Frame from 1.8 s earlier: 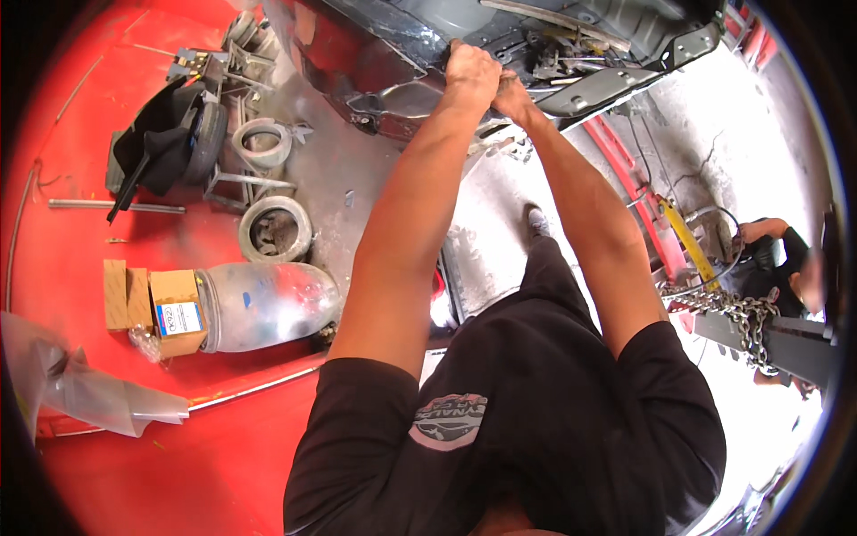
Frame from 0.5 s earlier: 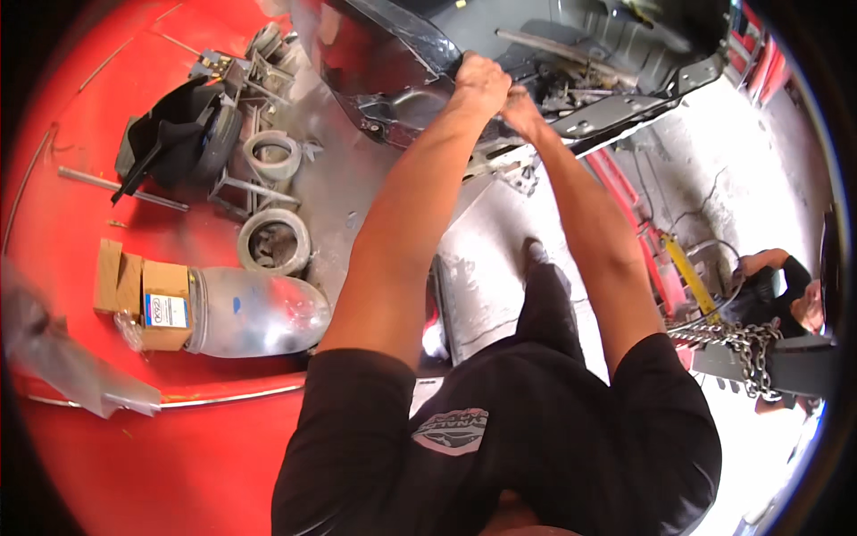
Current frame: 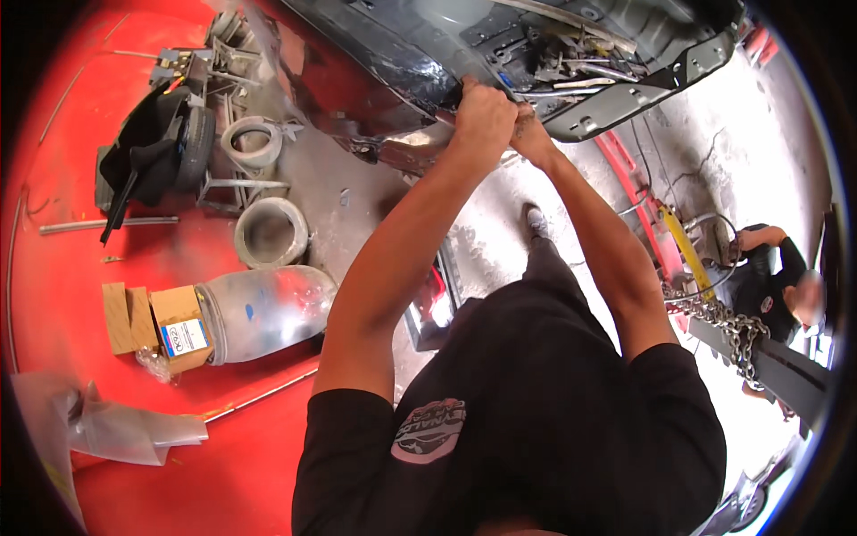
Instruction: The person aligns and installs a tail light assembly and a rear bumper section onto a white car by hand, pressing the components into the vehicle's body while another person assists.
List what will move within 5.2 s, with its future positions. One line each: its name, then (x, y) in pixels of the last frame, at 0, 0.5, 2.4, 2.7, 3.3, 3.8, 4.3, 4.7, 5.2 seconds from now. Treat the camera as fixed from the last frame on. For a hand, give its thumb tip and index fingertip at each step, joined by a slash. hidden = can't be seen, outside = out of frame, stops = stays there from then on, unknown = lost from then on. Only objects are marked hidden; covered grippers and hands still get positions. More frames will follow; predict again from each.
red and black tail light assembly: (431, 288) (431, 288) (431, 288) (431, 288) (432, 282) (434, 299) (445, 303) (424, 283) (415, 175)
left hand: (498, 113)/(495, 119) (506, 100)/(500, 97) (435, 294)/(439, 289) (444, 331)/(448, 330) (433, 308)/(444, 311) (435, 320)/(432, 329) (398, 335)/(391, 332) (306, 321)/(309, 282) (314, 159)/(338, 143)
right hand: (492, 121)/(493, 123) (499, 114)/(492, 113) (508, 104)/(515, 92) (567, 240)/(565, 238) (419, 266)/(422, 252) (419, 282)/(421, 270) (430, 259)/(431, 250) (493, 237)/(469, 234) (509, 197)/(508, 167)

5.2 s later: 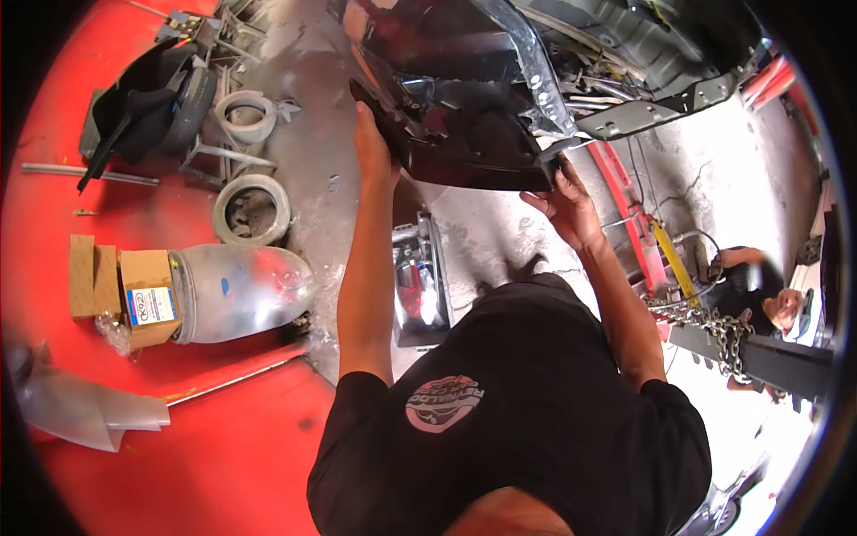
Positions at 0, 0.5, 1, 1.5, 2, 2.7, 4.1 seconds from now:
red and black tail light assembly: (449, 145) (444, 143) (449, 130) (436, 116) (429, 100) (441, 108) (426, 101)
left hand: (357, 102)/(377, 97) (347, 82)/(367, 81) (362, 68)/(378, 70) (356, 63)/(368, 61) (362, 58)/(373, 51) (373, 91)/(363, 77) (425, 109)/(382, 82)
right hand: (561, 168)/(549, 147) (551, 149)/(536, 130) (555, 140)/(545, 129) (545, 121)/(542, 119) (524, 111)/(532, 115) (525, 117)/(550, 113) (512, 129)/(531, 123)

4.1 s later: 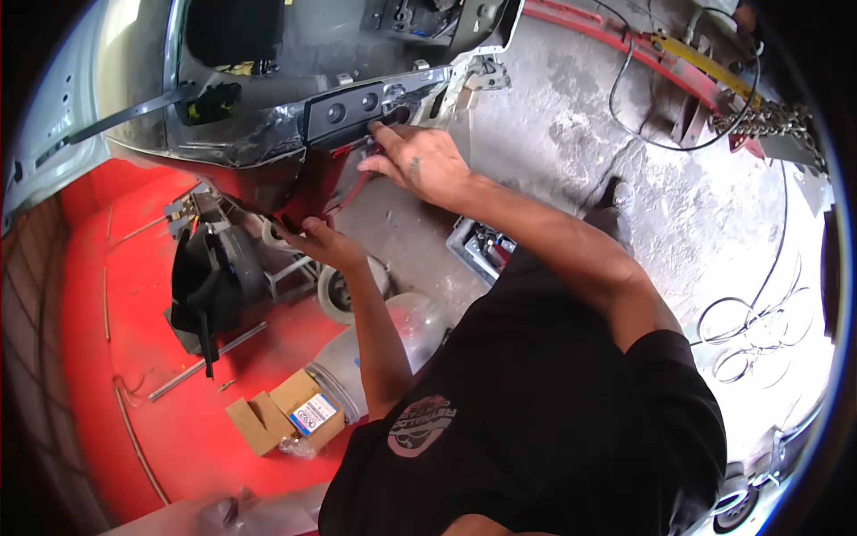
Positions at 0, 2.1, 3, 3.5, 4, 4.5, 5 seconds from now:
white ATIV trunk lid: (51, 127) hidden hidden outside outside outside outside
left hand: (304, 214)/(275, 214) (346, 168)/(282, 204) (337, 177)/(278, 220) (324, 182)/(274, 222) stops

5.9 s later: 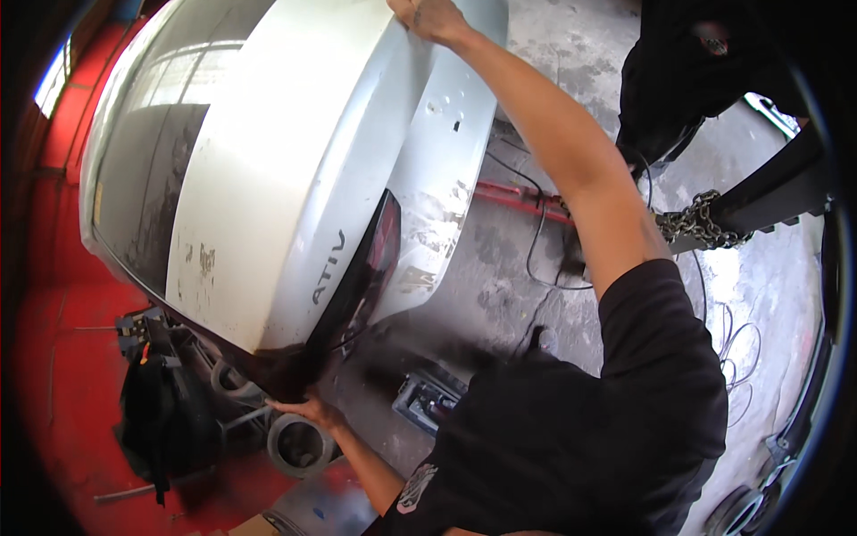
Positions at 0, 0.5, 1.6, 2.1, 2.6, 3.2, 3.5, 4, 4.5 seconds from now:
red and black tail light assembly: (292, 381) (296, 389) (303, 352) stops
white ATIV trunk lid: (335, 161) (339, 163) (307, 297) stops
left hand: (306, 373)/(269, 387) (308, 384)/(272, 395) (308, 356)/(264, 367) (299, 368)/(262, 375) (304, 368)/(258, 374) (312, 365)/(263, 370) (311, 366)/(263, 371) (310, 366)/(262, 372) (293, 376)/(256, 373)
right hand: (403, 6)/(405, 3) outside (502, 218)/(502, 201) (375, 375)/(374, 328) (328, 341)/(364, 320) (333, 381)/(349, 332) (369, 358)/(369, 313) (389, 367)/(395, 327) (325, 349)/(334, 336)

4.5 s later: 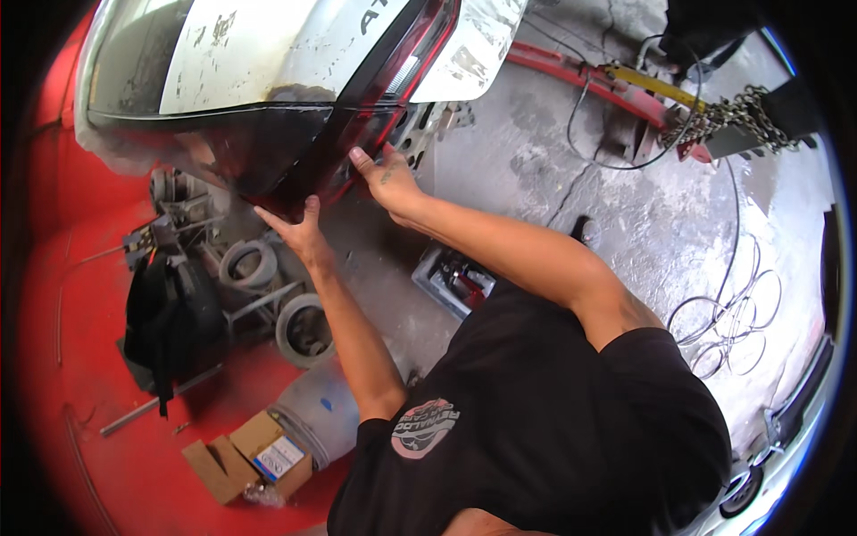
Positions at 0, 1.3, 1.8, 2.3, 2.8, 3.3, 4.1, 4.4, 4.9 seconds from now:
left hand: (306, 188)/(260, 198) (273, 191)/(258, 200) (270, 198)/(254, 202) (278, 186)/(253, 192) (280, 183)/(253, 191) (285, 176)/(256, 185) (284, 180)/(256, 186) stops
right hand: (353, 143)/(363, 139) (382, 163)/(396, 143) (394, 167)/(402, 109) (403, 157)/(392, 89) (407, 147)/(395, 83) (369, 137)/(369, 68) (356, 127)/(380, 60) (382, 153)/(370, 102) (605, 232)/(603, 224)

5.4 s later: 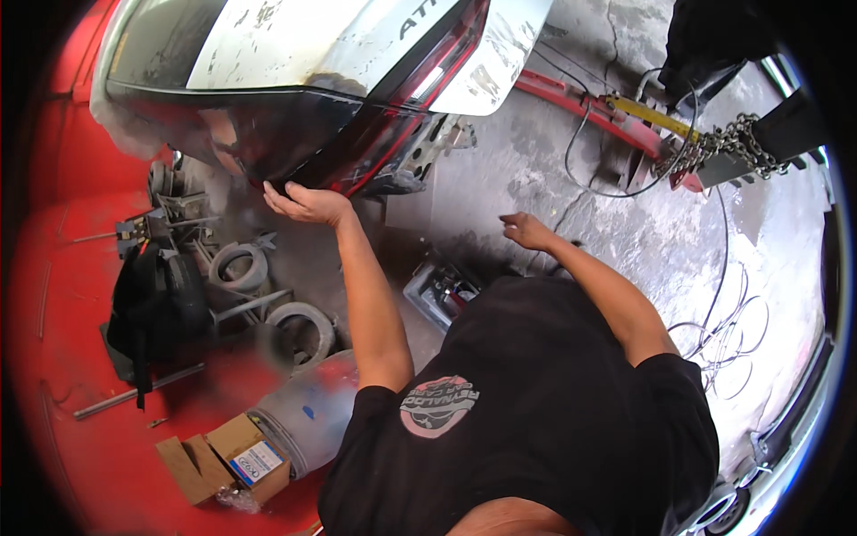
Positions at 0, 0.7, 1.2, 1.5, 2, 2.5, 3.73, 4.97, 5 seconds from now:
left hand: (288, 182)/(266, 179) (279, 189)/(261, 185) (287, 185)/(263, 183) (288, 183)/(260, 187) (305, 185)/(280, 195) (328, 179)/(287, 189) (315, 196)/(287, 178) unknown
right hand: (506, 228)/(502, 213) (407, 165)/(410, 111) (402, 177)/(407, 133) (362, 146)/(372, 147) (359, 136)/(370, 143) (380, 147)/(391, 145) (587, 294)/(586, 287) (412, 159)/(402, 101) (414, 159)/(404, 101)

